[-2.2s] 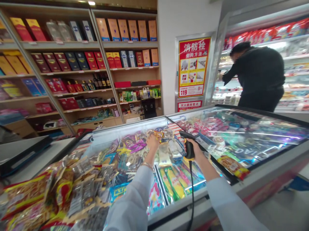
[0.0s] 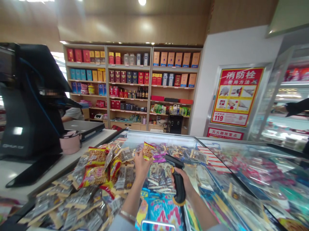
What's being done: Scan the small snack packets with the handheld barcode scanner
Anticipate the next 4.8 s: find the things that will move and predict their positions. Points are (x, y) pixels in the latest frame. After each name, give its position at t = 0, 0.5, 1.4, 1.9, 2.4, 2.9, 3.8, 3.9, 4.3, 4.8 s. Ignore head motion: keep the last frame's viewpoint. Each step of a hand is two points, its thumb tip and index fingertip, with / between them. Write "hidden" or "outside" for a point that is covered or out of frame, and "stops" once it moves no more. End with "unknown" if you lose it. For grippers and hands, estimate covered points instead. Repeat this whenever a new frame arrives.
black and orange barcode scanner: (178, 180) (178, 179) (178, 181) (181, 176) (182, 178) (181, 179) (179, 177) (178, 176) (221, 169) (229, 172)
yellow and red snack packet: (149, 151) (149, 151) (150, 151) (150, 152) (151, 151) (151, 151) (136, 152) (137, 151) (137, 157) (137, 157)
left hand: (150, 157)/(146, 150) (150, 158)/(146, 150) (151, 158)/(147, 150) (152, 158)/(148, 151) (152, 157)/(148, 149) (152, 158)/(147, 148) (141, 156)/(140, 152) (142, 157)/(141, 152) (173, 145)/(174, 140) (199, 156)/(198, 147)
right hand: (174, 167)/(172, 173) (173, 167)/(172, 173) (173, 169)/(171, 173) (178, 165)/(176, 170) (177, 166)/(175, 171) (177, 167)/(174, 170) (176, 166)/(174, 171) (176, 166)/(175, 171) (217, 158)/(216, 162) (227, 164)/(228, 168)

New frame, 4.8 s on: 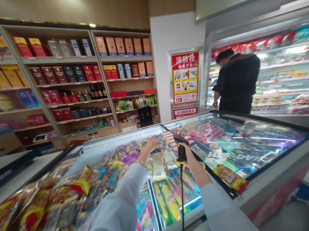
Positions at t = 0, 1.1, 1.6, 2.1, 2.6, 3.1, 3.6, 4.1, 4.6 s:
black and orange barcode scanner: (182, 150) (173, 148) (133, 168) (130, 182) (129, 182) (129, 183) (127, 177) (111, 197) (111, 200)
clear packet of dark snack: (160, 142) (148, 144) (106, 161) (99, 167) (102, 165) (101, 166) (77, 165) outside outside
left hand: (160, 145)/(158, 136) (147, 145)/(145, 142) (104, 167)/(103, 164) (103, 170)/(103, 164) (102, 171)/(102, 164) (103, 171)/(102, 165) (77, 171)/(76, 163) outside outside
right hand: (180, 143)/(180, 147) (172, 142)/(172, 147) (130, 158)/(129, 165) (125, 170)/(125, 177) (124, 171)/(125, 177) (124, 172)/(124, 177) (122, 168)/(122, 175) (107, 186)/(105, 192) (107, 186)/(105, 197)

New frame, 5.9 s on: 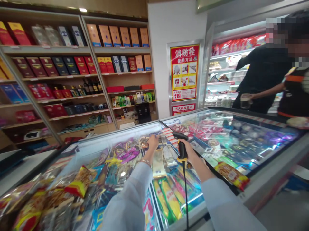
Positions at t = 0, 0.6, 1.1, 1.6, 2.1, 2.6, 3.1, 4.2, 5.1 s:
black and orange barcode scanner: (182, 146) (178, 149) (177, 148) (149, 161) (140, 184) (140, 183) (141, 174) (99, 210) (138, 161)
clear packet of dark snack: (158, 139) (151, 139) (143, 140) (108, 157) (101, 161) (101, 160) (90, 160) outside outside
right hand: (179, 140)/(179, 144) (176, 142)/(176, 146) (174, 141)/(175, 145) (144, 153)/(145, 157) (131, 175)/(134, 179) (131, 176)/(135, 180) (133, 165)/(135, 170) (94, 195)/(91, 207) (134, 153)/(133, 159)

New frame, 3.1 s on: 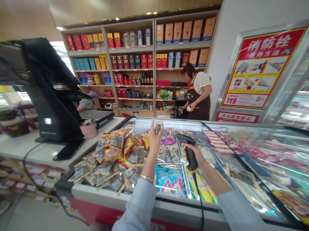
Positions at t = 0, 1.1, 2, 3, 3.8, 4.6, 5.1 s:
black and orange barcode scanner: (190, 153) (158, 159) (189, 143) (199, 148) (198, 149) (177, 153) (178, 153)
clear packet of dark snack: (157, 129) (116, 138) (118, 140) stops
clear packet of dark snack: hidden hidden hidden (175, 131) (176, 133) (155, 132) (153, 132)
left hand: (160, 130)/(151, 121) (118, 138)/(115, 131) (162, 127)/(161, 121) (178, 133)/(176, 131) (179, 136)/(174, 133) (156, 135)/(153, 131) (153, 136)/(151, 130)
right hand: (185, 144)/(184, 148) (155, 150)/(154, 155) (186, 136)/(185, 140) (198, 142)/(197, 144) (198, 142)/(197, 145) (173, 146)/(172, 149) (175, 145)/(174, 149)

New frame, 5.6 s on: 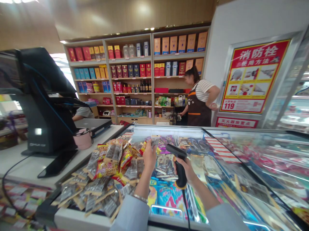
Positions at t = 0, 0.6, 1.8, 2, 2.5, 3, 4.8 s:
black and orange barcode scanner: (180, 167) (180, 166) (168, 175) (169, 175) (169, 174) (169, 173) (220, 158)
clear packet of dark snack: (154, 141) (154, 141) (117, 149) (117, 151) (114, 152) (114, 152) hidden
left hand: (154, 146)/(152, 140) (154, 146)/(152, 140) (115, 152)/(114, 144) (115, 153)/(111, 144) (113, 158)/(106, 149) (111, 159)/(104, 150) (192, 144)/(185, 133)
right hand: (176, 158)/(174, 162) (176, 157)/(174, 161) (165, 164)/(164, 169) (165, 164)/(163, 169) (165, 164)/(164, 169) (166, 163)/(164, 167) (218, 150)/(218, 154)

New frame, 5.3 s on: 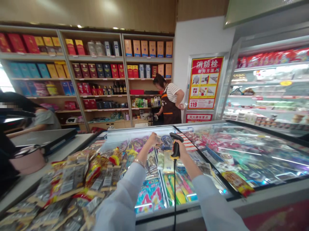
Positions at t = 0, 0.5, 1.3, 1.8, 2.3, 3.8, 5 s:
black and orange barcode scanner: (176, 146) (158, 152) (152, 163) (153, 162) (155, 158) (128, 174) (223, 173)
clear packet of dark snack: (148, 141) (129, 145) (130, 149) (129, 149) (127, 145) (76, 159) (77, 162)
right hand: (175, 140)/(175, 143) (155, 145)/(154, 148) (149, 156)/(149, 159) (149, 156)/(149, 159) (151, 149)/(151, 153) (126, 165)/(124, 172) (220, 162)/(219, 166)

